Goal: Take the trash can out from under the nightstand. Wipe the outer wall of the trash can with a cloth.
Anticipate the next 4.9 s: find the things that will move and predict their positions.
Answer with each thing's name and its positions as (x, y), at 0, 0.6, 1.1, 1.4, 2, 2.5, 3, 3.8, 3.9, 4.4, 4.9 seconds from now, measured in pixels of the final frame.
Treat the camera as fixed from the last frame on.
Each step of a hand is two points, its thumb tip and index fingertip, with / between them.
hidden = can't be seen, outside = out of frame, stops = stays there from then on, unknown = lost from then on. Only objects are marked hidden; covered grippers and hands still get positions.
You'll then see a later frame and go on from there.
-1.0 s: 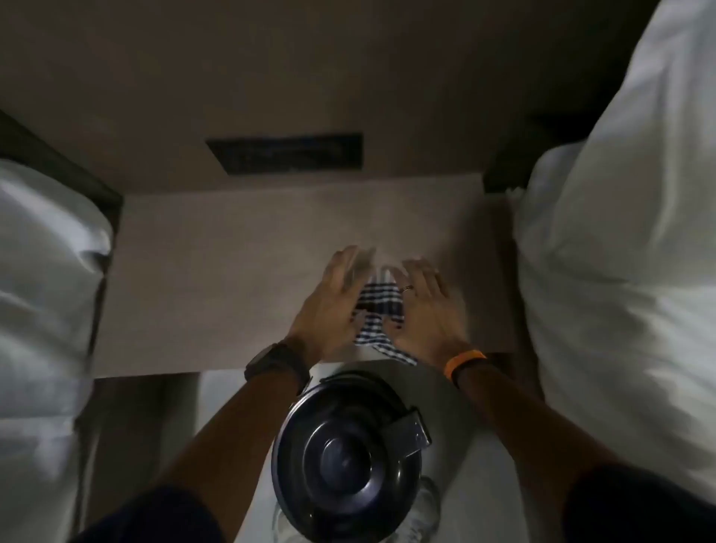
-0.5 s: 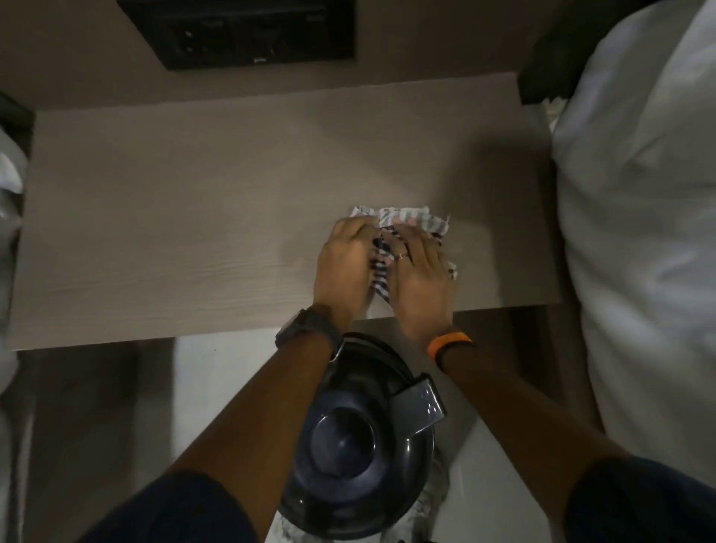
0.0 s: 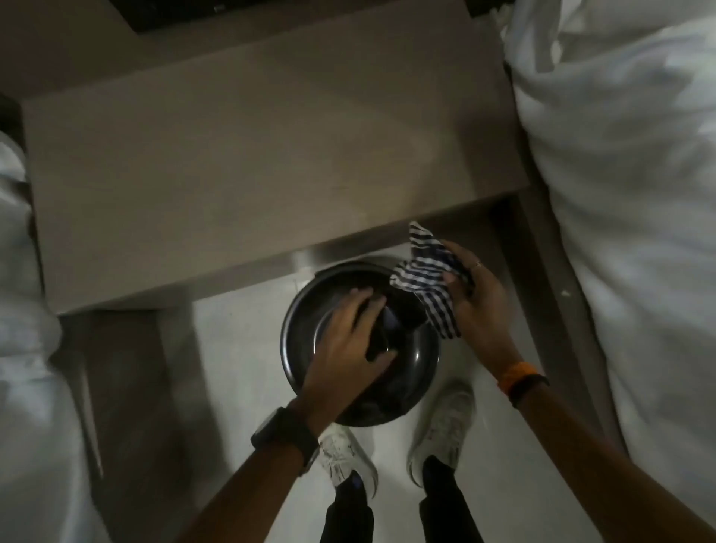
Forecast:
black and white checkered cloth: (432, 278) (504, 357) (398, 346) (365, 320) (401, 297) (416, 309) (392, 323) (395, 345) (417, 332) (418, 315) (424, 338)
dark pedal trash can with black lid: (360, 343) (352, 349) (338, 342) (336, 349) (347, 335) (357, 335) (342, 361) (369, 378) (371, 378) (375, 356) (368, 338)
left hand: (399, 354)/(381, 294) (404, 414)/(379, 329) (369, 398)/(313, 322) (352, 422)/(289, 343) (375, 378)/(303, 313) (380, 370)/(313, 303) (344, 352)/(297, 299) (376, 374)/(337, 325) (376, 406)/(335, 333) (383, 356)/(326, 299) (380, 345)/(336, 283)
right hand: (451, 278)/(447, 249) (523, 368)/(520, 366) (408, 357)/(398, 343) (359, 318)/(351, 300) (394, 290)/(386, 276) (408, 313)/(411, 290) (386, 327)/(379, 302) (396, 350)/(390, 324) (416, 331)/(409, 314) (420, 316)/(421, 295) (415, 333)/(420, 316)

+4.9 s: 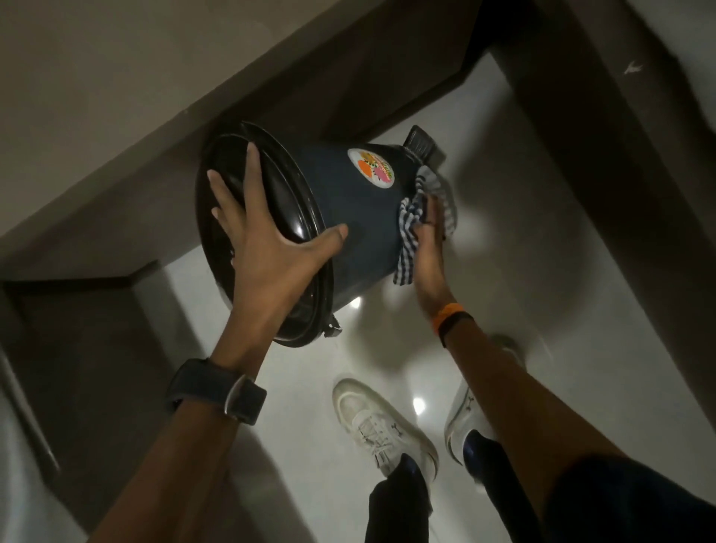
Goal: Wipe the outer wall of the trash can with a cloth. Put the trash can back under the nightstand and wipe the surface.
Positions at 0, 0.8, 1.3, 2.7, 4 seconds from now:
black and white checkered cloth: (421, 222) (351, 236) (392, 212) (379, 235) (460, 204)
dark pedal trash can with black lid: (322, 224) (321, 231) (329, 209) (344, 235) (335, 234)
left hand: (342, 231)/(251, 149) (326, 269)/(246, 180) (361, 204)/(288, 132) (352, 246)/(275, 183) (414, 312)/(382, 238)
right hand: (404, 215)/(410, 195) (355, 244)/(343, 194) (390, 238)/(380, 185) (347, 276)/(355, 222) (459, 175)/(447, 167)

